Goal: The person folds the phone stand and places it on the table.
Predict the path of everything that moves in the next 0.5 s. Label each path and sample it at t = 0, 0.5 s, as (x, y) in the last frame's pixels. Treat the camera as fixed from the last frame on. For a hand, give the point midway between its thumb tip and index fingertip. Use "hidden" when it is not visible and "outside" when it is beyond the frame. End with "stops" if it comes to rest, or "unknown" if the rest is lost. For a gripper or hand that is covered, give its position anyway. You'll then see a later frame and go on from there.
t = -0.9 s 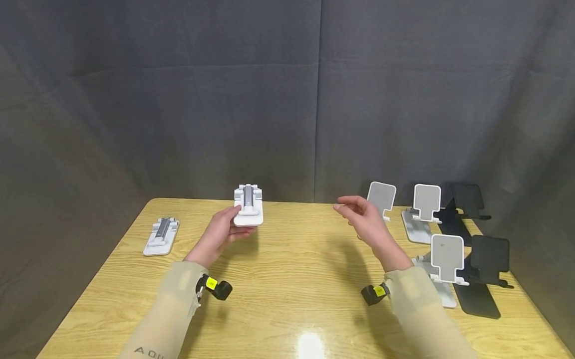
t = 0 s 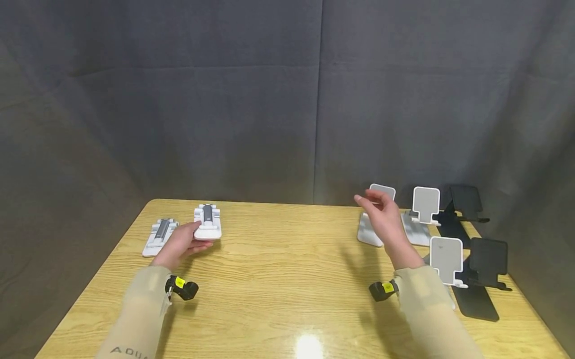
white folding phone stand: (208, 222) (199, 236)
left hand: (207, 222) (203, 236)

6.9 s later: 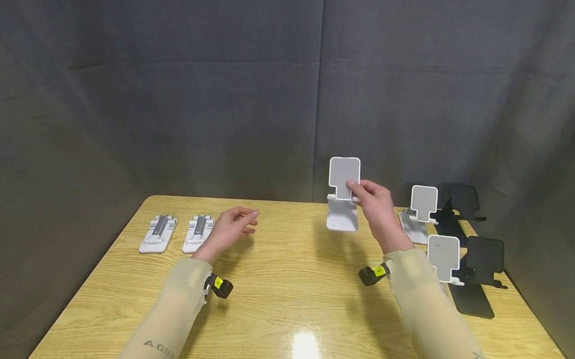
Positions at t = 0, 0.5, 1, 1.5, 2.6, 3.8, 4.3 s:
white folding phone stand: (343, 194) (328, 193) (316, 196) (309, 198) (306, 199) (310, 203) (311, 204)
left hand: (260, 210) (277, 213) (298, 217) (306, 220) (309, 217) (310, 222) (313, 222)
right hand: (346, 184) (332, 183) (320, 185) (313, 186) (308, 192) stops

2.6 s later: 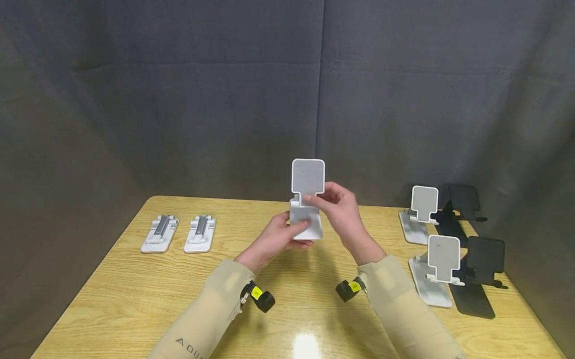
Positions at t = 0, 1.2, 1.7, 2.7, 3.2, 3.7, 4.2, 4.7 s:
white folding phone stand: (307, 199) (311, 204) (312, 204) (315, 204) (315, 205) stops
left hand: (310, 217) (311, 222) (314, 222) stops
right hand: (309, 193) (309, 195) (310, 194) (313, 189) (313, 190) (321, 179) (329, 173) (323, 178)

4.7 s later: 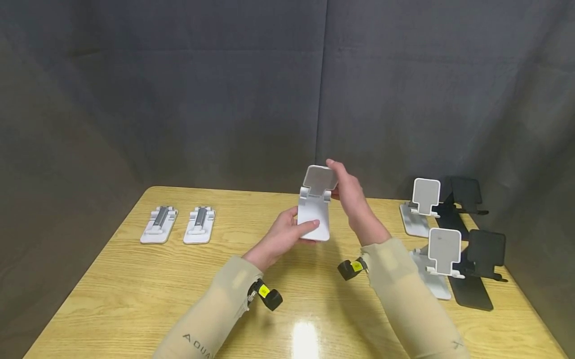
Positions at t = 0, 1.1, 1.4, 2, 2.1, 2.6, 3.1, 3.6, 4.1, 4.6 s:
white folding phone stand: (315, 202) (305, 202) (304, 202) stops
left hand: (317, 216) (310, 205) (309, 203) (302, 198) (299, 197) (298, 194) (298, 196) (299, 199) (300, 202) (296, 203)
right hand: (324, 171) (316, 178) (314, 181) (311, 190) (311, 190) (311, 190) (308, 196) (307, 201) (308, 203) (305, 206)

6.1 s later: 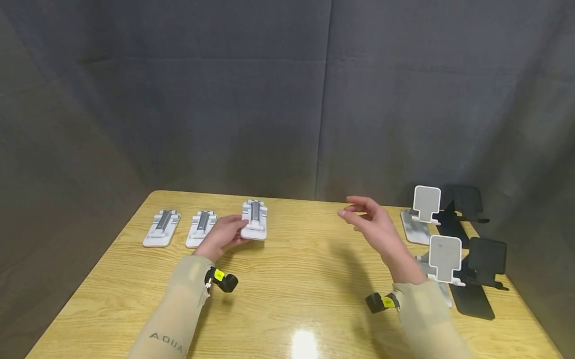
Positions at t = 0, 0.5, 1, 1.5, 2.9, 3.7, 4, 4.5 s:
white folding phone stand: (254, 219) (244, 228) (240, 229) (240, 229) (237, 232) stops
white folding phone stand: (440, 270) (440, 270) (440, 270) (440, 270) (437, 271) (436, 271) (431, 269) (427, 268)
left hand: (251, 218) (240, 225) (235, 225) (236, 225) (235, 223) (240, 212) (245, 211) (252, 210)
right hand: (342, 204) (358, 201) (380, 198) (424, 206) (440, 243) (441, 248) (430, 247) (426, 247)

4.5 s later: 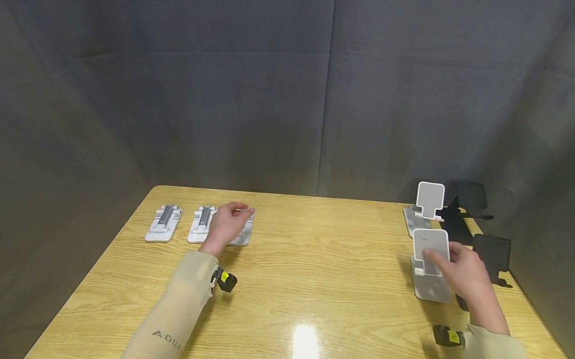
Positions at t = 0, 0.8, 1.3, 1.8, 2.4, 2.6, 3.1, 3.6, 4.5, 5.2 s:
white folding phone stand: (430, 265) (417, 248) (410, 240) (402, 230) (383, 220) (374, 217) (353, 217) (337, 216) (322, 213) (320, 211)
left hand: (254, 206) (259, 204) (264, 203) (271, 204) (278, 205) (280, 207) (291, 214) (304, 219) (323, 225) (323, 225)
right hand: (428, 244) (415, 228) (408, 221) (400, 213) (380, 204) (373, 203) (352, 205) (337, 205) (324, 202) (332, 200)

